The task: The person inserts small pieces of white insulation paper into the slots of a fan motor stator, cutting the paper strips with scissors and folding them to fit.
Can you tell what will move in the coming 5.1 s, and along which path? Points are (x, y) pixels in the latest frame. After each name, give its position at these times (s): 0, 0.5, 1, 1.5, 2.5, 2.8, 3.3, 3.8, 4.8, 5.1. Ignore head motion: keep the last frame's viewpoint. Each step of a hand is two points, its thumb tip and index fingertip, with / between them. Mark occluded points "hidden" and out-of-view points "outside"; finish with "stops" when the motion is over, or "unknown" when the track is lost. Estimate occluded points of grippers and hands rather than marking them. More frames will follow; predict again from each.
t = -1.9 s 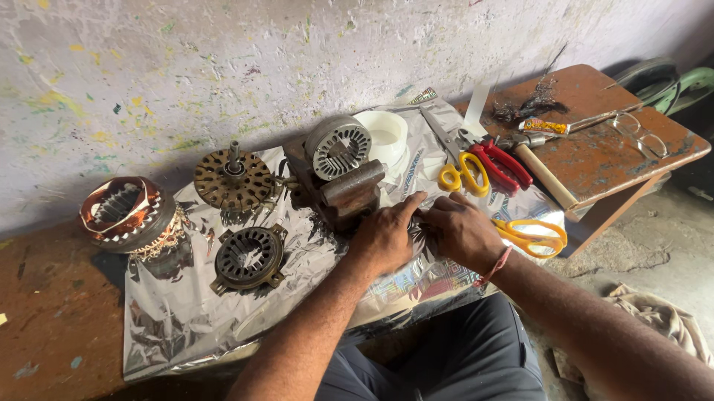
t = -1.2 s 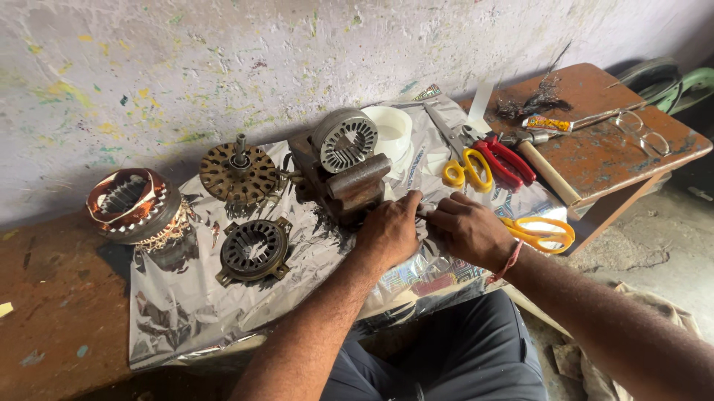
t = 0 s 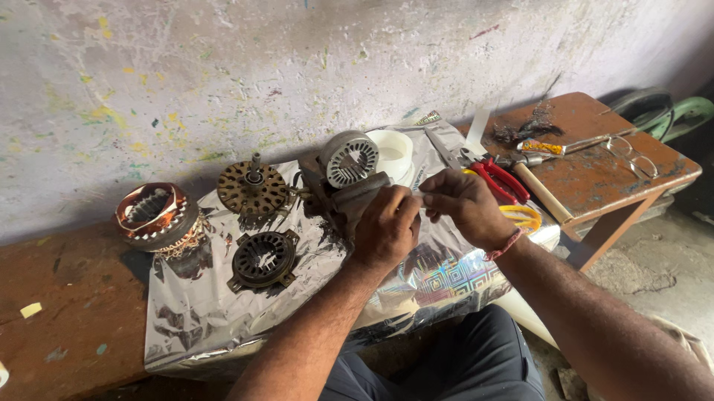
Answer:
small white insulation paper piece: (421, 200) (391, 201) (371, 199) (366, 188) (362, 170) (360, 170) hidden hidden (363, 169) (364, 168)
left hand: (412, 209)/(414, 202) (386, 208)/(390, 208) (365, 207)/(371, 209) (350, 183)/(353, 187) (347, 163)/(356, 166) (347, 155)/(359, 157) (345, 150)/(358, 156) (345, 149)/(359, 155) (347, 158)/(358, 153) (348, 156)/(359, 153)
right hand: (425, 200)/(421, 196) (400, 208)/(401, 197) (376, 220)/(372, 197) (370, 203)/(371, 191) (368, 174)/(370, 175) (363, 173)/(367, 174) (360, 174)/(365, 173) (356, 174)/(361, 174) (370, 174)/(371, 170) (369, 172)/(370, 167)

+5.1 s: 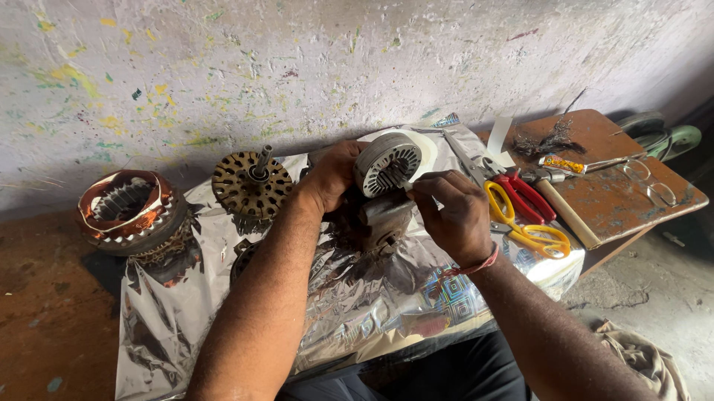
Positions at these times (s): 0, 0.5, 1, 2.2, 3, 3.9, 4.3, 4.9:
large yellow-handled scissors: (482, 184) (482, 184) (482, 184) (482, 184) (478, 184) (471, 180) (463, 182) (462, 170)
small white insulation paper piece: (407, 186) (403, 186) hidden (452, 147) (468, 195) (464, 86) (457, 87) (459, 94)
left hand: (380, 167)/(391, 164) (379, 170)/(391, 167) (379, 170)/(392, 164) (341, 112)/(337, 102) (468, 204)/(461, 202) (468, 95)/(474, 80) (460, 92)/(453, 100) (462, 100)/(460, 104)
right hand: (412, 191)/(416, 186) (408, 189)/(415, 189) (411, 189)/(419, 185) (460, 162)/(460, 166) (473, 203)/(487, 182) (469, 231)/(458, 172) (464, 234)/(455, 173) (452, 220)/(453, 162)

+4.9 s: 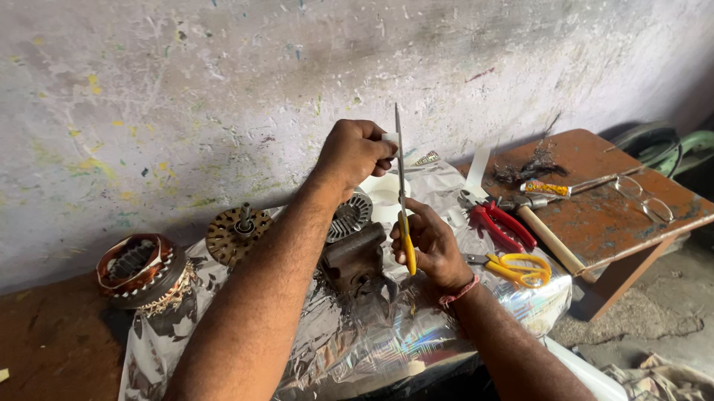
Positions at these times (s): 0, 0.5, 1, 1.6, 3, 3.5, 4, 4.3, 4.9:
large yellow-handled scissors: (404, 207) (402, 205) (404, 206) (402, 205) (404, 201) (444, 217) (448, 226) stops
small white insulation paper piece: (389, 141) (387, 136) (387, 137) (385, 137) (388, 143) (391, 143) (396, 154) (396, 158) (389, 159)
right hand: (397, 255)/(400, 200) (397, 256)/(398, 203) (402, 251)/(399, 202) (404, 251)/(400, 202) (400, 249)/(399, 203) (433, 225)/(451, 218) (437, 210)/(437, 205) (393, 177)/(400, 145) (387, 168)/(385, 156)

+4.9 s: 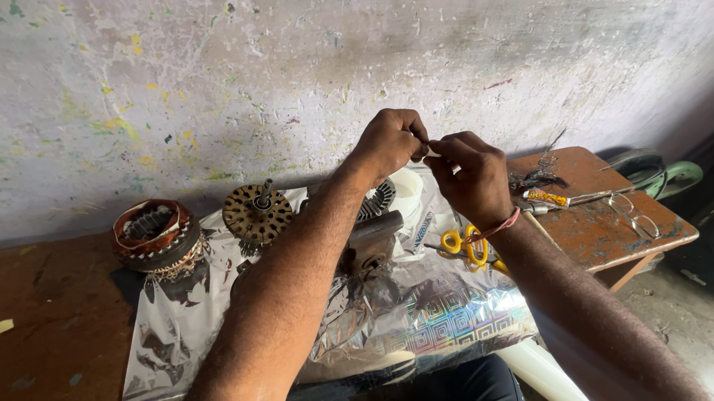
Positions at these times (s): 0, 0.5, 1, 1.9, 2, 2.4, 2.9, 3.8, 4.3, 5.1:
small white insulation paper piece: (431, 150) (397, 209) (379, 211) hidden hidden hidden hidden (386, 216) (386, 213) (385, 209)
left hand: (423, 150)/(425, 145) (330, 122)/(340, 127) (361, 180)/(375, 183) (362, 181)/(370, 190) (361, 182)/(369, 190) (364, 184)/(370, 191) (359, 184)/(366, 192) (358, 181)/(369, 192) (357, 181)/(369, 195) (356, 186)/(368, 198)
right hand: (430, 158)/(432, 147) (393, 215)/(399, 206) (382, 214)/(388, 212) (378, 218)/(382, 217) (378, 220)/(382, 218) (376, 217)/(382, 221) (373, 223)/(379, 224) (391, 218)/(399, 213) (388, 213)/(398, 210) (389, 211)/(399, 211)

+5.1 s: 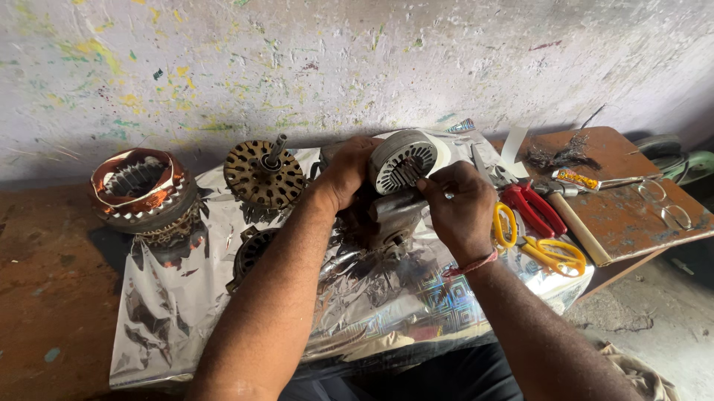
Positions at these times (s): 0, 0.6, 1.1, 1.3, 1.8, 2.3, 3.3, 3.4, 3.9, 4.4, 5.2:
left hand: (387, 150)/(399, 165) (394, 162)/(395, 169) (397, 159)/(404, 167) (393, 158)/(404, 163) (395, 163)/(406, 159) (398, 167)/(407, 160) (401, 162)/(407, 162) (400, 163)/(408, 160) (391, 167)/(403, 163) (395, 170)/(403, 163) (397, 163)/(411, 155)
right hand: (422, 183)/(434, 183) (425, 192)/(427, 190) (424, 192)/(426, 191) (425, 192)/(429, 185) (422, 195)/(426, 184) (423, 183)/(428, 185) (423, 198)/(422, 181) (423, 198)/(421, 178) (421, 206)/(415, 182) (420, 203)/(421, 185) (420, 202)/(422, 183)

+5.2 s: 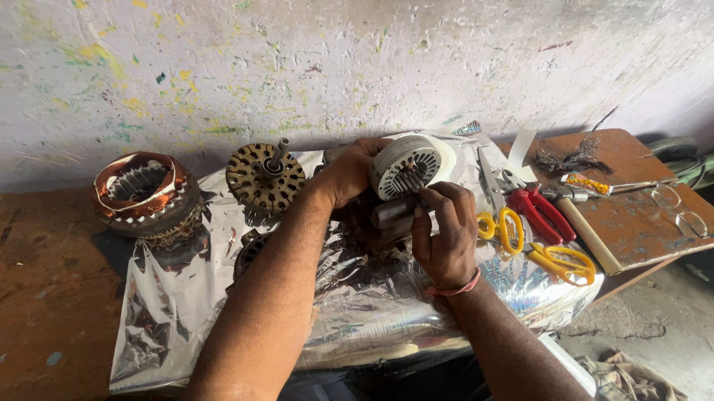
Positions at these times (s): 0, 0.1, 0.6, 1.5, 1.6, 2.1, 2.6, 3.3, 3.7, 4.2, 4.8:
large yellow-handled scissors: (498, 207) (498, 207) (498, 207) (498, 207) (498, 207) (498, 209) (544, 187) (544, 201) stops
small yellow-handled scissors: (534, 253) (534, 253) (534, 253) (534, 253) (534, 253) (534, 253) (534, 253) (534, 253) (534, 253) (534, 253) (544, 267)
small white insulation paper piece: hidden hidden hidden hidden hidden hidden hidden (468, 211) (469, 213) (491, 212) (468, 269)
left hand: (400, 167)/(414, 158) (402, 168)/(413, 160) (400, 169)/(413, 160) (402, 168)/(405, 170) (402, 168)/(409, 167) (361, 114)/(374, 134) (369, 118)/(377, 140) (366, 113)/(372, 136) (367, 113)/(372, 136) (351, 149)/(366, 168) (458, 265)/(454, 252)
right hand: (423, 207)/(425, 188) (423, 209)/(424, 190) (424, 211)/(426, 189) (423, 209)/(423, 190) (425, 208)/(424, 191) (468, 242)/(488, 209) (549, 227)/(554, 219) (481, 216)/(471, 202) (482, 216)/(473, 202) (486, 220)/(492, 211) (468, 258)/(473, 251)

